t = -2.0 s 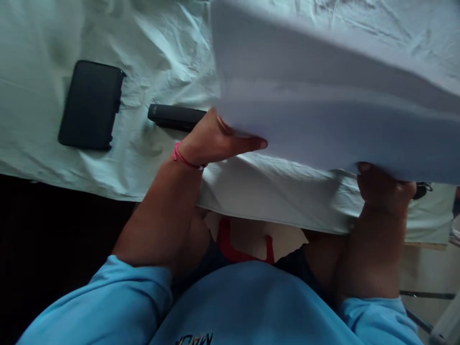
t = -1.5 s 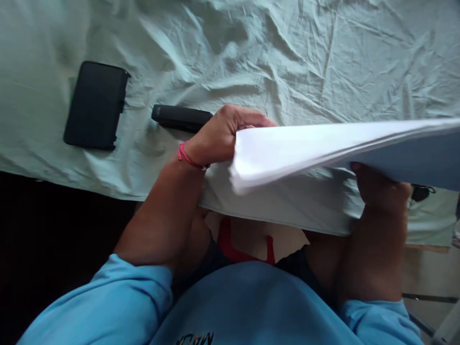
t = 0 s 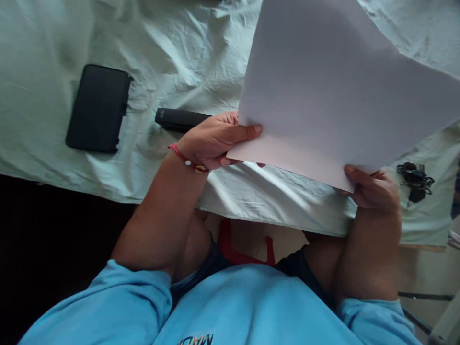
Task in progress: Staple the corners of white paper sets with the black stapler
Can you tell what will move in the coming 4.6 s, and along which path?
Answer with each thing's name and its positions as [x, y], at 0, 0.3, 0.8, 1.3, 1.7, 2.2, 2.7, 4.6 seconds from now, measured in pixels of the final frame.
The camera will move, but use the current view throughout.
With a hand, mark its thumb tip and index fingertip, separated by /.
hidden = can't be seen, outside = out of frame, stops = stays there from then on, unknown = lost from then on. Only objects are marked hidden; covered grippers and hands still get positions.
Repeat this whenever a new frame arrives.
stack of white paper sheets: [332, 101] [335, 104] [335, 111] [334, 122] [342, 117] [333, 118] [331, 116] [338, 127]
black stapler: [187, 121] [187, 121] [187, 121] [189, 124] [210, 135] [209, 135] [209, 137] [191, 124]
right hand: [344, 169]/[350, 164] [348, 166]/[356, 165] [348, 164]/[357, 161] [347, 164]/[354, 161] [354, 167]/[361, 163] [347, 165]/[354, 163] [341, 162]/[351, 162] [365, 162]/[367, 160]

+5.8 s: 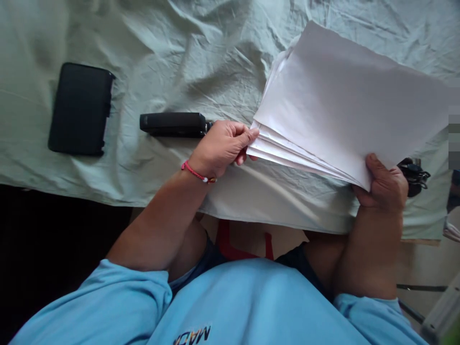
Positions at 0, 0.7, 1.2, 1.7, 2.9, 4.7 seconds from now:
stack of white paper sheets: [341, 110] [340, 113] [344, 86] [349, 126] [334, 107] [317, 109]
left hand: [268, 128]/[251, 147] [255, 117]/[250, 133] [266, 116]/[256, 115] [263, 119]/[253, 126] [269, 136]/[264, 143] [200, 96]/[206, 97]
right hand: [369, 153]/[371, 152] [367, 156]/[369, 153] [355, 168]/[368, 163] [365, 166]/[381, 163] [354, 164]/[363, 158] [330, 157]/[342, 155]

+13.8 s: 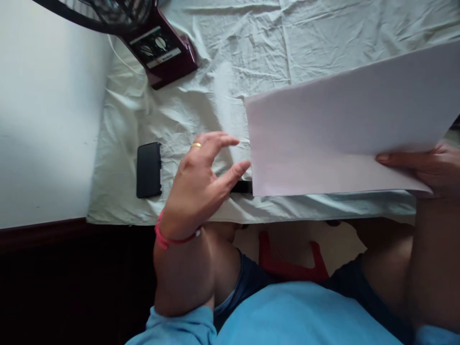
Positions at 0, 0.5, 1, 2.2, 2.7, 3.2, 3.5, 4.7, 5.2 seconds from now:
stack of white paper sheets: [349, 132] [319, 132] [321, 131] [315, 117] [315, 115] [315, 116] [311, 114] [300, 114] [302, 138]
left hand: [248, 159]/[243, 142] [248, 150]/[240, 138] [254, 156]/[252, 154] [250, 163]/[241, 162] [249, 163]/[242, 163] [246, 151]/[240, 160] [242, 146]/[235, 154] [228, 156]/[226, 154] [242, 163]/[241, 161]

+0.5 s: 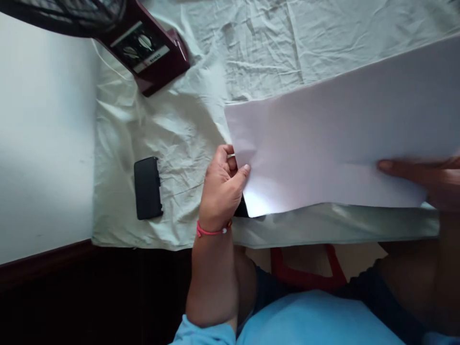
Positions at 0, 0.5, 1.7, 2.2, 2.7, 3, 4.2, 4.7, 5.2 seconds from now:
stack of white paper sheets: [345, 139] [345, 134] [337, 117] [336, 115] [336, 116] [332, 115] [317, 116] [323, 149] [349, 139]
left hand: [254, 164]/[243, 150] [261, 170]/[259, 166] [258, 178]/[246, 176] [257, 178]/[248, 176] [252, 165]/[245, 172] [246, 159]/[239, 165] [230, 169]/[229, 166] [249, 183]/[247, 179] [248, 183]/[255, 181]

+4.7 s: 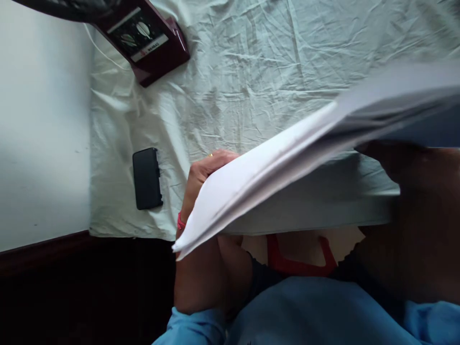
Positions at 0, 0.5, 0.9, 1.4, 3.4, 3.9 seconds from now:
stack of white paper sheets: [320, 139] [344, 130] [321, 114] [334, 119] [339, 168] [356, 196]
left hand: [249, 171]/[247, 168] [248, 173]/[254, 171] [249, 168]/[248, 172] [251, 168]/[249, 170] [251, 167]/[251, 165] [251, 180]/[264, 171]

